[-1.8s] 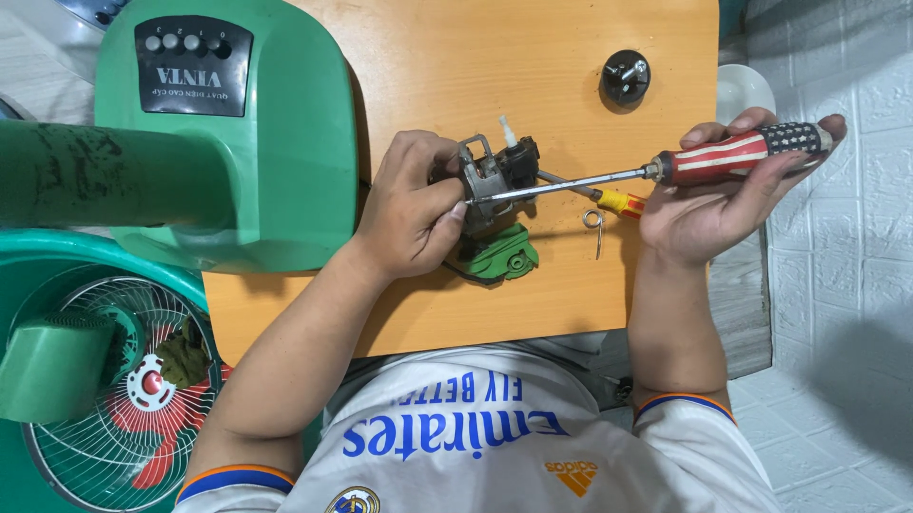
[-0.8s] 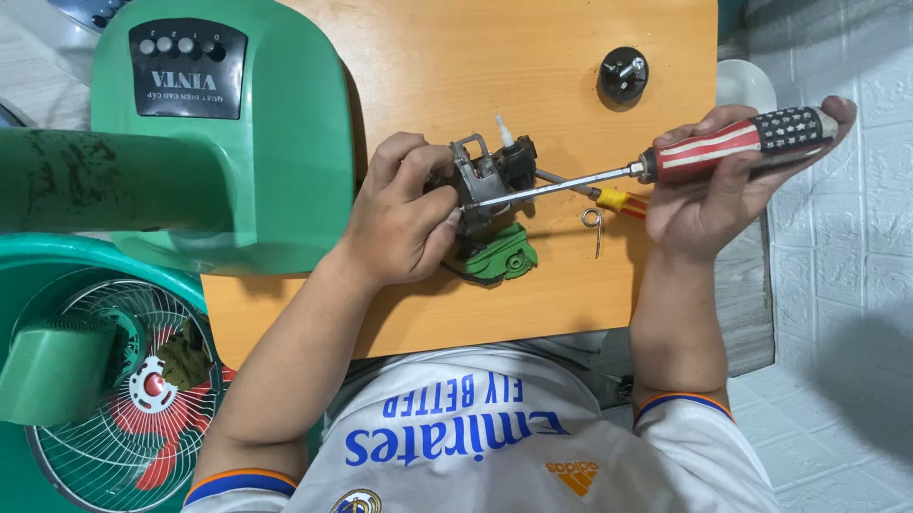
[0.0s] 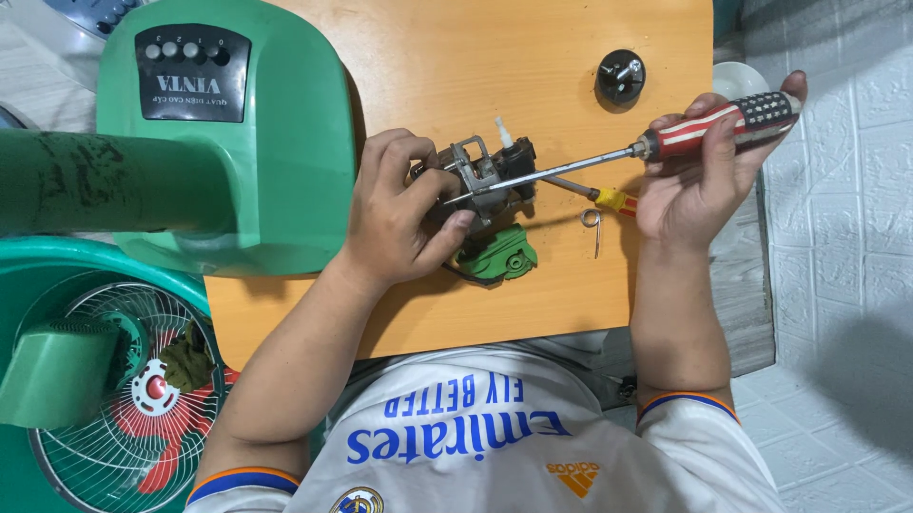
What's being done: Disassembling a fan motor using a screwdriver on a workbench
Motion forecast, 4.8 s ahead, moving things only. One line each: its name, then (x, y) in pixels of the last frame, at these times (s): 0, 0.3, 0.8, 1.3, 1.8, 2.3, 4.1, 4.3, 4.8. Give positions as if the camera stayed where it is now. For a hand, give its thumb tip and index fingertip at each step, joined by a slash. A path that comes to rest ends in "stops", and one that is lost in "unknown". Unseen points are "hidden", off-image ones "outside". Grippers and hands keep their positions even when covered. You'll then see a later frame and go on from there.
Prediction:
fan motor with black gearbox and green bracket: (482, 192) (486, 198) (481, 182) (455, 198) (433, 193) (394, 201) (428, 225) stops
screwdriver with American flag handle: (662, 144) (681, 138) (709, 125) (752, 133) (772, 135) (770, 114) (733, 269) (725, 295) (709, 263)
left hand: (466, 208)/(448, 188) (498, 240)/(476, 143) (503, 218)/(461, 133) (469, 246)/(431, 120) (425, 239)/(414, 125) (371, 220)/(387, 138) (382, 230)/(417, 156) stops
right hand: (726, 114)/(796, 83) (765, 110)/(813, 85) (794, 100)/(809, 79) (823, 112)/(806, 79) (906, 92)/(849, 67) outside/(859, 5) (833, 258)/(825, 241) (811, 294)/(815, 267) (724, 299)/(746, 271)

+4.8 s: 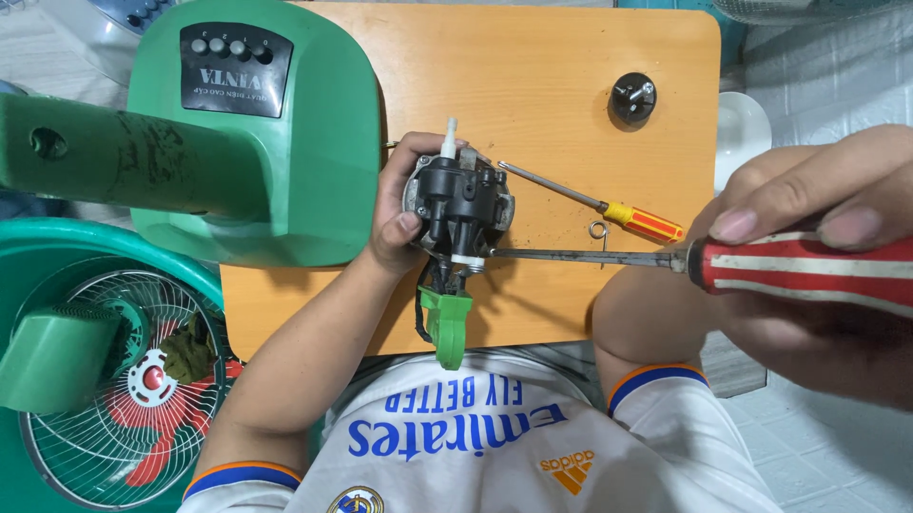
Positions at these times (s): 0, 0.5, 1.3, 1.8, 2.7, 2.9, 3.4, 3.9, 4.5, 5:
fan motor with black gearbox and green bracket: (458, 217) (472, 224) (471, 214) (460, 200) (440, 190) (447, 199) (457, 206) (459, 206) (462, 205) (466, 209)
screwdriver with American flag handle: (725, 265) (735, 286) (748, 293) (747, 280) (745, 263) (744, 273) (748, 282) (753, 293) (706, 290) (710, 278)
left hand: (416, 216)/(450, 150) (434, 228)/(467, 159) (434, 220)/(463, 154) (420, 206)/(451, 141) (389, 189)/(425, 130) (406, 199)/(433, 140) (418, 208)/(444, 145) (418, 211)/(449, 147) (423, 210)/(449, 145) (428, 214)/(456, 148)
right hand: (739, 299)/(759, 274) (857, 412)/(778, 255) (886, 415)/(794, 227) outside/(842, 227) outside/(823, 231) outside/(819, 218) unknown

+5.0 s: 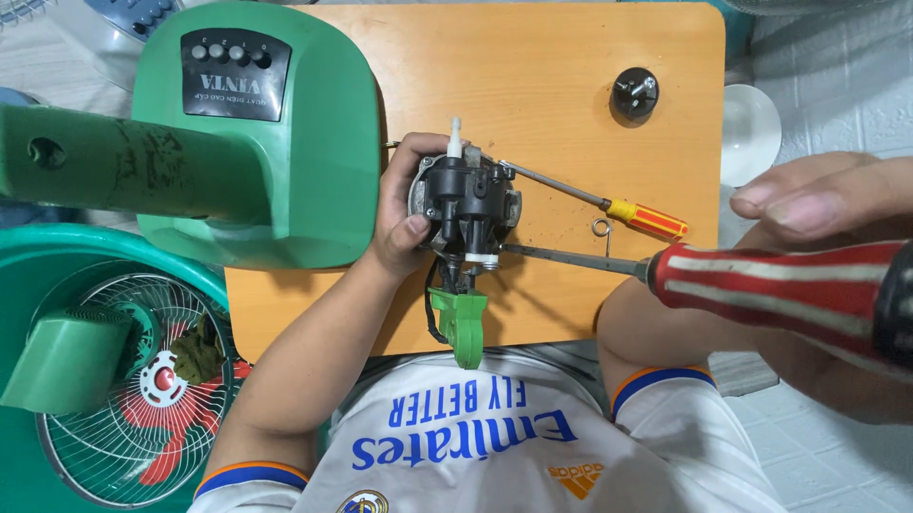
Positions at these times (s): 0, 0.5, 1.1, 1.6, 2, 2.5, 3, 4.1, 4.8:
screwdriver with American flag handle: (710, 281) (713, 281) (725, 289) (729, 280) (727, 290) (730, 288) (718, 273) (726, 263) (728, 277)
right hand: (738, 308)/(779, 214) (704, 316)/(819, 217) (877, 305)/(895, 213) (876, 339)/outside (743, 330)/(902, 219) (864, 288)/(904, 212) (838, 338)/(835, 168) outside (860, 281)/outside

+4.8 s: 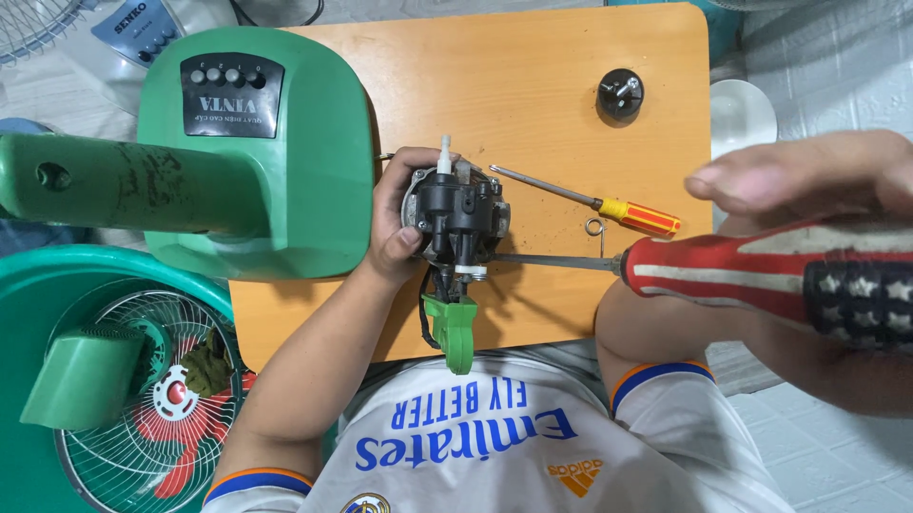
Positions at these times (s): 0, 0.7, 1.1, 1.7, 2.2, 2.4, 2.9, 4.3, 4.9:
fan motor with black gearbox and green bracket: (455, 225) (457, 222) (454, 218) (451, 216) (465, 228) (469, 235) (460, 225) (449, 214) (433, 205)
screwdriver with American flag handle: (699, 271) (722, 277) (724, 290) (719, 287) (729, 307) (723, 290) (719, 287) (717, 301) (712, 285)
left hand: (416, 229)/(444, 163) (417, 228)/(446, 160) (414, 223)/(442, 157) (411, 221)/(440, 157) (429, 235)/(456, 168) (438, 245)/(464, 172) (423, 226)/(450, 163) (408, 220)/(436, 155) (388, 205)/(415, 149)
right hand: (825, 269)/(893, 170) (776, 334)/(847, 201) (743, 311)/(856, 219) (696, 286)/(824, 231) (817, 389)/(872, 261) (818, 346)/(805, 251) (896, 310)/(836, 206) (804, 439)/(832, 238) (818, 431)/(841, 209)

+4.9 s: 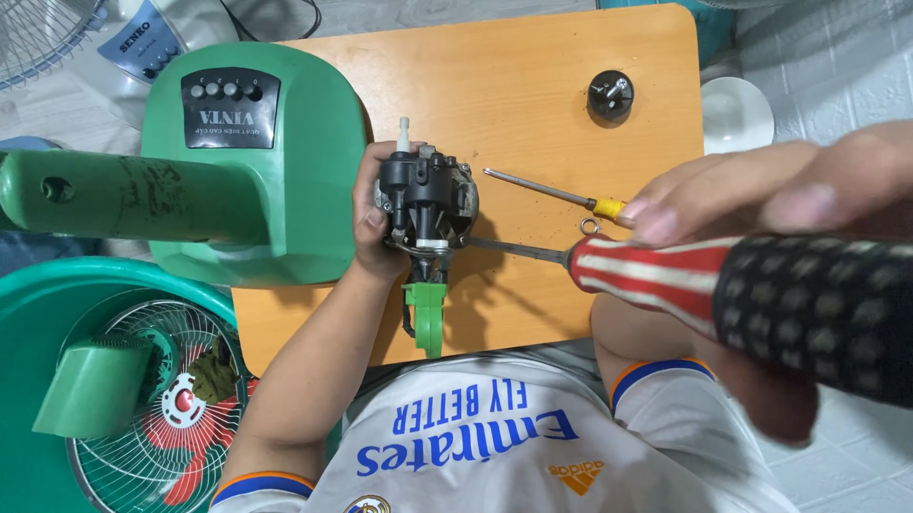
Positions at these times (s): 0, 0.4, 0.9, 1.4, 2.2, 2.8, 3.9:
fan motor with black gearbox and green bracket: (425, 211) (425, 209) (434, 214) (434, 215) (439, 217) (447, 225) (449, 226)
left hand: (381, 213)/(407, 157) (380, 215)/(410, 155) (393, 220)/(416, 162) (392, 220)/(418, 163) (395, 222)/(423, 161) (406, 228)/(435, 167) (409, 230)/(432, 168)
right hand: (790, 423)/(800, 205) (733, 287)/(687, 194) (648, 298)/(805, 178) (696, 301)/(819, 182) (829, 417)/(798, 232) (730, 290)/(746, 203) (782, 434)/(848, 198)

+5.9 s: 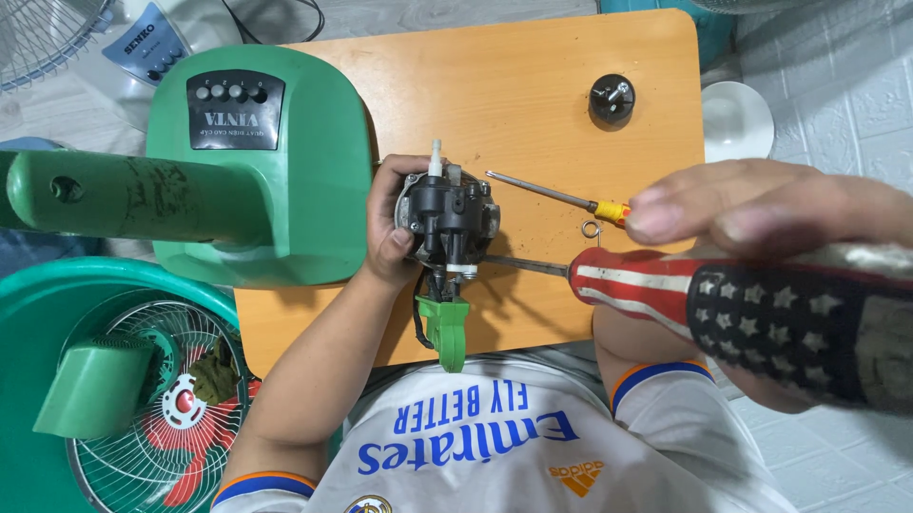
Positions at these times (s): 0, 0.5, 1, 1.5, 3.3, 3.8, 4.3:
fan motor with black gearbox and green bracket: (447, 227) (444, 227) (452, 232) (446, 221) (452, 227) (465, 235) (458, 230)
screwdriver with American flag handle: (688, 298) (684, 269) (692, 270) (692, 262) hidden hidden (688, 259)
left hand: (407, 234)/(432, 170) (403, 231)/(427, 170) (412, 239)/(436, 173) (406, 226)/(427, 167) (410, 239)/(434, 167) (424, 241)/(450, 177) (417, 234)/(442, 174)
right hand: (725, 347)/(735, 228) (776, 281)/(763, 184) (854, 282)/(817, 178) (756, 379)/(776, 226) unknown

